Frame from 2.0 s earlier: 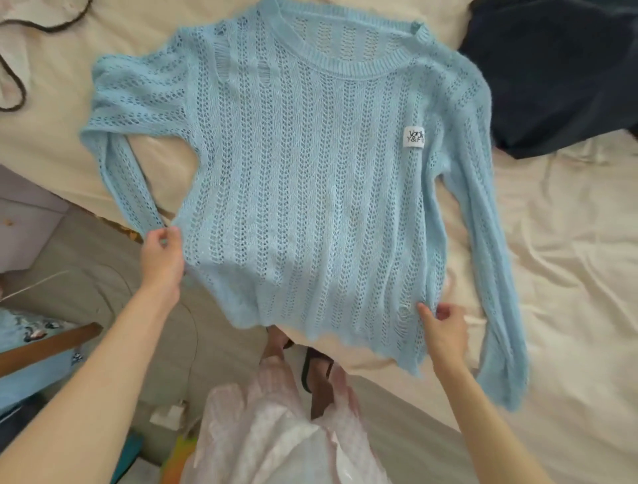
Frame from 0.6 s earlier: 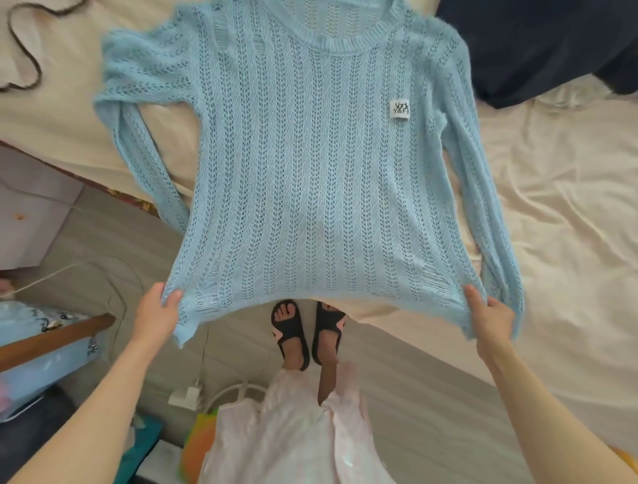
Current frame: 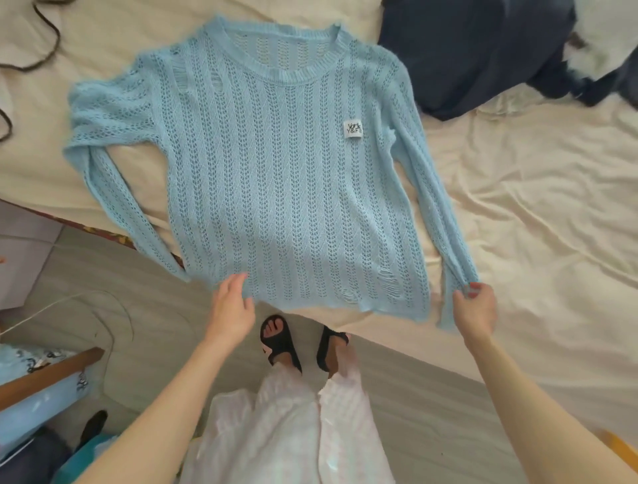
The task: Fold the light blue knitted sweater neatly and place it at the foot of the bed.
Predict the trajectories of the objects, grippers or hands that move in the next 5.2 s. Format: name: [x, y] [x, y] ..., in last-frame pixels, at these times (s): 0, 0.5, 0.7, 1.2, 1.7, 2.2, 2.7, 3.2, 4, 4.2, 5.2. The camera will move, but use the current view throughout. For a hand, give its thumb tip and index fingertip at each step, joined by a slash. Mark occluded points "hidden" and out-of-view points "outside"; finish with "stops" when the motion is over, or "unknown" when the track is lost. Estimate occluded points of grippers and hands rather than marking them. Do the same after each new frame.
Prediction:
light blue knitted sweater: [289, 175] [291, 168] [299, 166] [315, 158] [287, 168] [300, 156] [313, 161] [307, 160] [281, 149] [297, 158] [294, 164]
left hand: [248, 295]/[242, 269] [356, 243]/[346, 234] [392, 233]/[389, 234] [416, 225]/[425, 219] [262, 192]/[253, 191] [349, 81]/[336, 81] [364, 44]/[359, 49] [383, 40]/[381, 47] [341, 131]/[331, 123] [314, 113]/[317, 111] [289, 216]/[265, 203]
right hand: [458, 291]/[472, 286] [455, 242]/[456, 245] [417, 270]/[397, 266] [438, 207]/[432, 211] [385, 177]/[381, 179] [365, 133]/[359, 131] [395, 142]/[390, 148] [395, 150]/[389, 155] [346, 162]/[344, 163] [347, 171]/[341, 173] [277, 284]/[256, 270]

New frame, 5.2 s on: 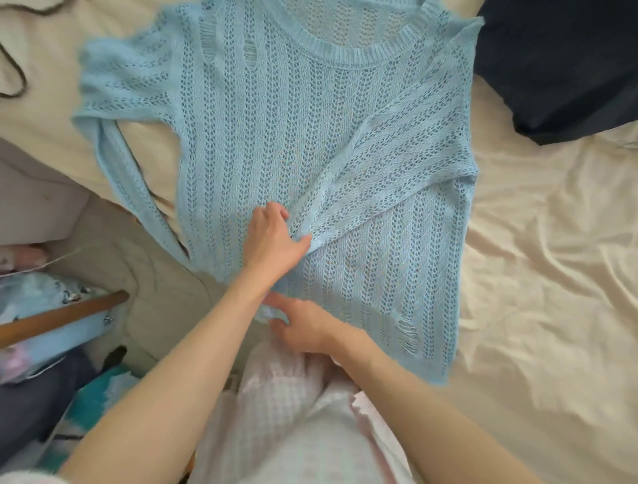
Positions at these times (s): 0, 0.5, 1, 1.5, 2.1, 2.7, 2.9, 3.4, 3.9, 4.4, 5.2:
light blue knitted sweater: [324, 175] [321, 178] [308, 181] [300, 174] [267, 172] [301, 179] [319, 175] [320, 182] [320, 188] [318, 196] [315, 173]
left hand: [307, 236]/[282, 214] [245, 226]/[235, 248] [216, 235]/[205, 245] [158, 222]/[155, 221] [59, 181]/[57, 180] [252, 293]/[272, 268] [240, 260]/[214, 235] [302, 315]/[305, 302] [318, 348]/[326, 367] [282, 236]/[268, 229] [193, 149]/[196, 145]
right hand: [273, 319]/[255, 293] [303, 260]/[299, 262] [258, 249]/[264, 256] [264, 267]/[283, 267] [192, 221]/[217, 211] [333, 264]/[323, 268] [324, 274]/[317, 277] [324, 288]/[313, 310] [333, 312]/[328, 317] [432, 292]/[429, 295] [298, 110]/[308, 106]

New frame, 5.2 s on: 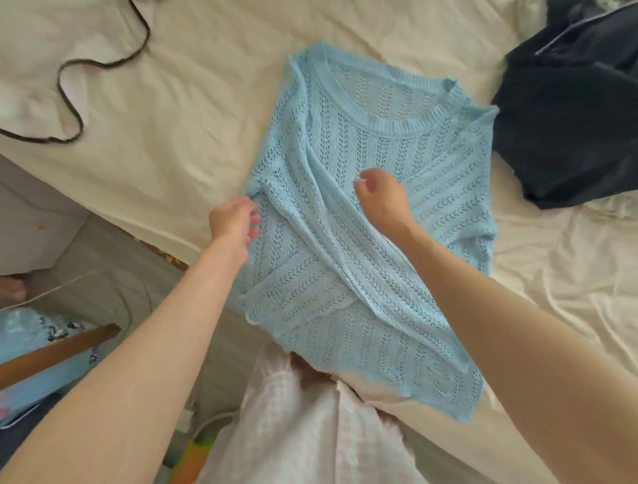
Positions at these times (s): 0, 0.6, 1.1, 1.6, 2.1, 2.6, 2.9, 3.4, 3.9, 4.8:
light blue knitted sweater: [364, 230] [347, 203] [344, 194] [351, 196] [353, 201] [353, 225] [356, 236] [356, 246] [372, 278] [386, 136]
left hand: [253, 204]/[251, 198] [256, 175]/[255, 175] [219, 156]/[216, 152] [221, 161]/[219, 154] [238, 184]/[225, 175] [241, 320]/[240, 317] [224, 358]/[218, 378] [214, 394]/[219, 390] [136, 405]/[160, 404] outside
right hand: [358, 178]/[361, 172] [286, 114]/[301, 118] [255, 70]/[256, 67] [307, 119]/[309, 123] [373, 199]/[378, 183] [416, 339]/[418, 312] [457, 379]/[477, 363] [448, 406]/[447, 401] [538, 434]/[533, 427] [593, 87]/[571, 92]

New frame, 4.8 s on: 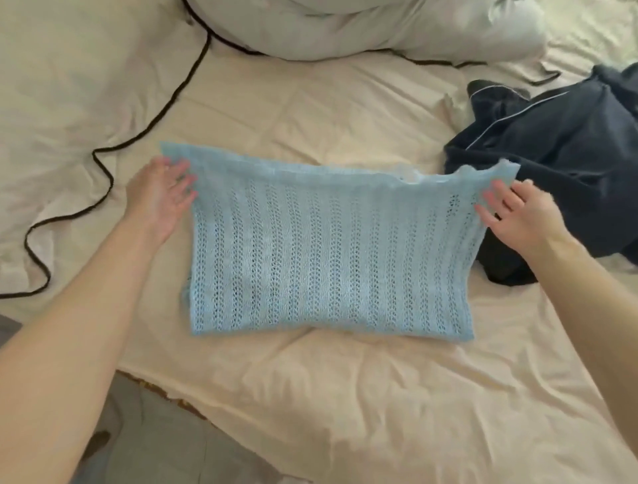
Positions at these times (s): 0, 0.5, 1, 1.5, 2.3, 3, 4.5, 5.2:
light blue knitted sweater: [334, 250] [328, 252] [331, 286] [338, 395] [418, 387] [417, 380] [421, 376] [427, 369]
left hand: [165, 157]/[178, 157] [185, 311]/[193, 320] [185, 346]/[191, 338] outside/[185, 462] outside/[406, 441] [355, 475]/[387, 451] [399, 384]/[402, 350] [378, 362]/[380, 329]
right hand: [520, 184]/[504, 183] [457, 315]/[442, 325] [467, 355]/[459, 353] outside/[510, 483] [479, 432]/[462, 427] [481, 457]/[479, 455] [441, 385]/[442, 355] [481, 360]/[496, 347]

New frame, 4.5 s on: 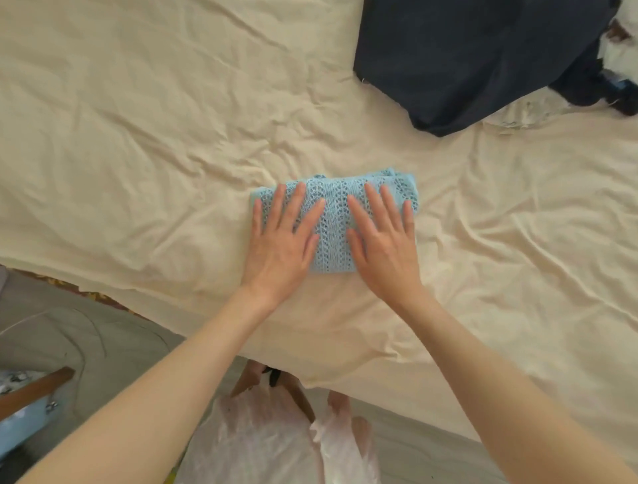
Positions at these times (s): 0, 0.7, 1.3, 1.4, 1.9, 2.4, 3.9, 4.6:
light blue knitted sweater: [334, 222] [346, 223] [332, 224] [331, 224] [367, 297] outside outside outside
left hand: [312, 233]/[314, 198] [291, 217]/[291, 182] [273, 213]/[270, 210] [269, 214]/[268, 210] [304, 288]/[305, 267] outside outside outside
right hand: [354, 224]/[355, 197] [402, 204]/[421, 194] [395, 222]/[391, 224] [394, 227]/[390, 226] [498, 381]/[487, 354] outside outside outside

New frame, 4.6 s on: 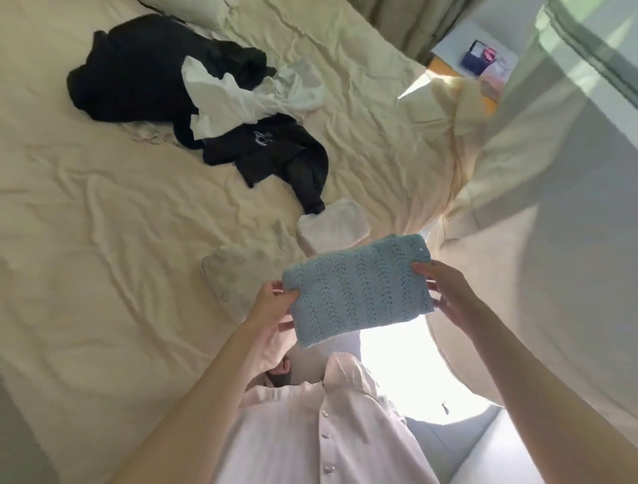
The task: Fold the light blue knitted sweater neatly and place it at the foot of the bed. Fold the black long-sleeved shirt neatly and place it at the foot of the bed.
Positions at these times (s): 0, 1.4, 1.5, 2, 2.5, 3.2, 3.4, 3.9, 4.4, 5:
light blue knitted sweater: [359, 287] [333, 218] [336, 218] [336, 218] [336, 218] [336, 218] [336, 218] [336, 218] hidden hidden
left hand: [300, 289]/[289, 285] [334, 232]/[319, 215] [322, 252]/[303, 235] outside outside outside outside outside outside outside/[4, 89]
right hand: [410, 266]/[407, 263] [345, 224]/[332, 202] [334, 238]/[319, 213] outside/[168, 439] outside outside outside outside outside [70, 71]/[88, 71]

